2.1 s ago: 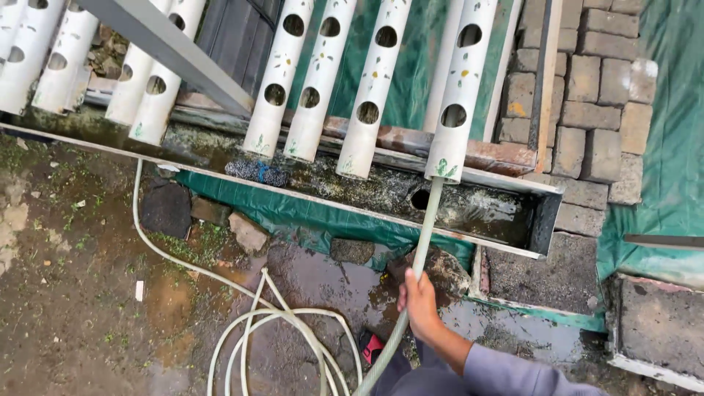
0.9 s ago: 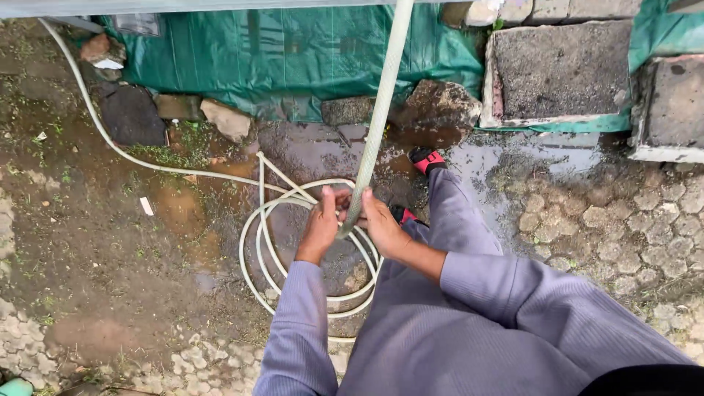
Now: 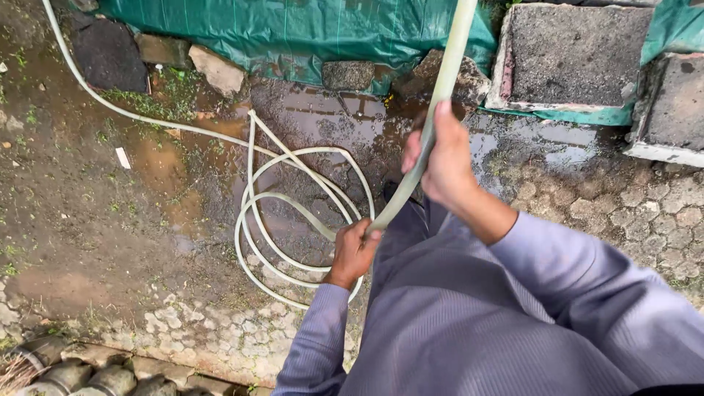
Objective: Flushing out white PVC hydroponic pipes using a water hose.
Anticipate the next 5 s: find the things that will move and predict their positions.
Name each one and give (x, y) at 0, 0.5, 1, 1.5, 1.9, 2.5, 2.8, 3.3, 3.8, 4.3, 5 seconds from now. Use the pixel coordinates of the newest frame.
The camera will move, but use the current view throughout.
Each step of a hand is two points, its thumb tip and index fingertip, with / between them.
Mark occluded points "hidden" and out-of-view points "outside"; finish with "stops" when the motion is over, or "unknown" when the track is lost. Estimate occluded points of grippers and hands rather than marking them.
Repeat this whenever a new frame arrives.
pale green water hose: (405, 189) (398, 234) (417, 120) (431, 108) (396, 227) (341, 167) (389, 198) (396, 197) (401, 102) (412, 153) (422, 112)
left hand: (378, 226)/(374, 227) (385, 263)/(379, 260) (404, 155)/(389, 164) (418, 140)/(406, 148) (386, 249)/(376, 247) (430, 40)/(425, 67) (363, 151)/(381, 172) (380, 230)/(370, 232) (393, 130)/(381, 147) (395, 194)/(383, 202) (400, 165)/(391, 176)
right hand: (450, 97)/(421, 118) (414, 144)/(414, 155) outside/(463, 19) outside/(465, 8) (419, 120)/(417, 136) (366, 173)/(367, 154) (438, 128)/(413, 152) (449, 84)/(428, 113) unknown

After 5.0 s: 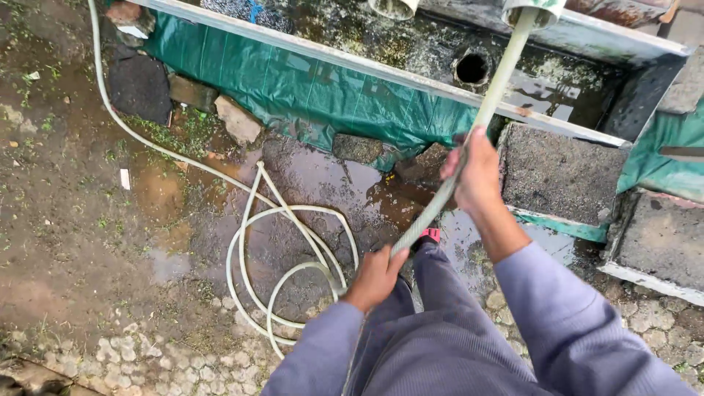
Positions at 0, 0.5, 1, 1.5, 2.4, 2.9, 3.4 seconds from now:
pale green water hose: (432, 209) (419, 223) (397, 230) (392, 196) (428, 187) (401, 239) (429, 147)
left hand: (405, 253)/(394, 259) (393, 185)/(403, 196) (379, 274)/(371, 272) (373, 242)/(364, 250) (410, 232)/(397, 239) unknown
right hand: (477, 140)/(460, 153) (405, 234)/(391, 249) (450, 131)/(424, 153) (442, 102)/(419, 123) (469, 82)/(450, 104) (427, 157)/(420, 171) (390, 256)/(379, 245)

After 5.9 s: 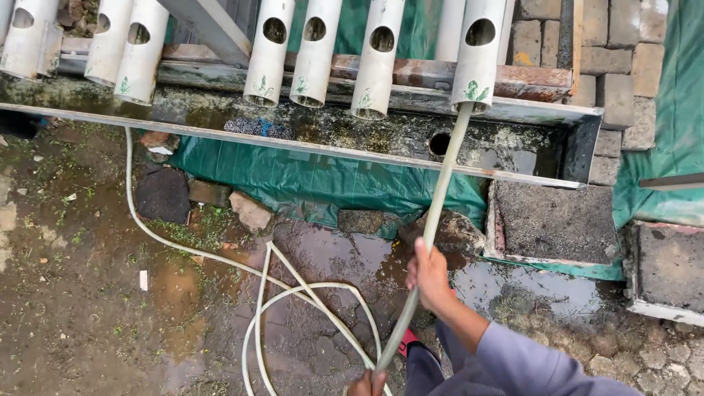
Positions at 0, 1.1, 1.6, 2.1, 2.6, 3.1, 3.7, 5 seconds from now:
pale green water hose: (401, 323) (407, 288) (393, 265) (380, 368) (391, 246) (393, 315) (396, 333) (415, 332)
right hand: (419, 239)/(416, 254) (441, 183)/(431, 196) (447, 151)/(435, 164) (416, 263)/(413, 271) (391, 276)/(389, 261) (424, 233)/(405, 250) (420, 238)/(410, 258) (433, 247)/(436, 258)

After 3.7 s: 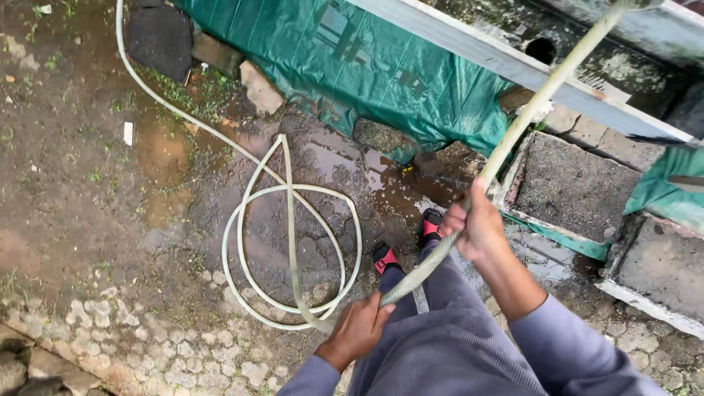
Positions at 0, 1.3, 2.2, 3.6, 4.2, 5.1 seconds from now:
pale green water hose: (424, 268) (443, 272) (468, 226) (454, 227) (488, 180) (476, 187)
left hand: (391, 308)/(379, 303) (415, 305)/(402, 304) (459, 171)/(458, 183) (439, 255)/(423, 267) (477, 205)/(461, 215) (489, 127)/(495, 160)
right hand: (480, 179)/(459, 198) (491, 192)/(487, 205) (458, 232)/(439, 227) (513, 142)/(494, 160) (562, 76)/(535, 97) (458, 200)/(439, 200)

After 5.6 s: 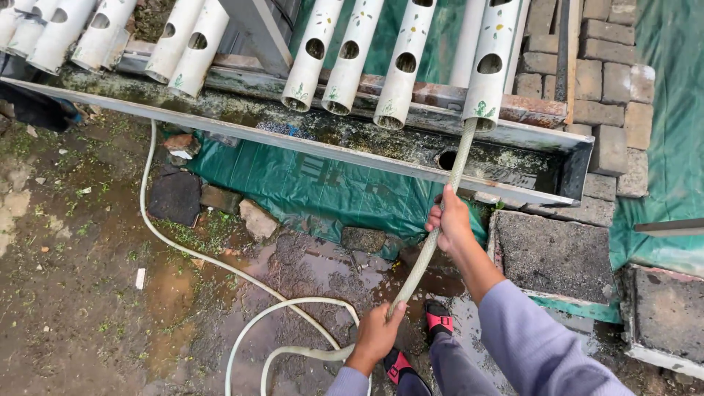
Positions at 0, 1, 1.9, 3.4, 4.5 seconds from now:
pale green water hose: (416, 273) (432, 348) (431, 268) (408, 301) (430, 287)
left hand: (403, 304)/(394, 321) (412, 392)/(404, 392) (419, 300)/(407, 314) (401, 330)/(392, 337) (423, 317)/(419, 324)
right hand: (451, 184)/(439, 200) (444, 271)/(441, 286) (460, 189)/(449, 202) (435, 223)/(430, 239) (449, 207)/(446, 223)

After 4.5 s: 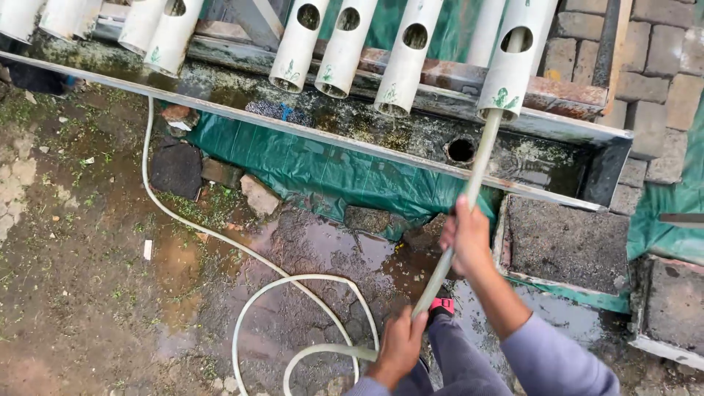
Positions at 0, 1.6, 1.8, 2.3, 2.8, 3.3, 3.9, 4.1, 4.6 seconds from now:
pale green water hose: (435, 283) (402, 332) (392, 314) (406, 320) (438, 241) (409, 283) (412, 276) (405, 301) (419, 332)
right hand: (463, 196)/(458, 214) (431, 244)/(427, 256) (433, 217)/(427, 228) (443, 225)/(441, 236) (499, 128)/(492, 145) (457, 185)/(453, 198) (406, 294)/(393, 306) (446, 229)/(422, 242) (454, 247)/(443, 264)

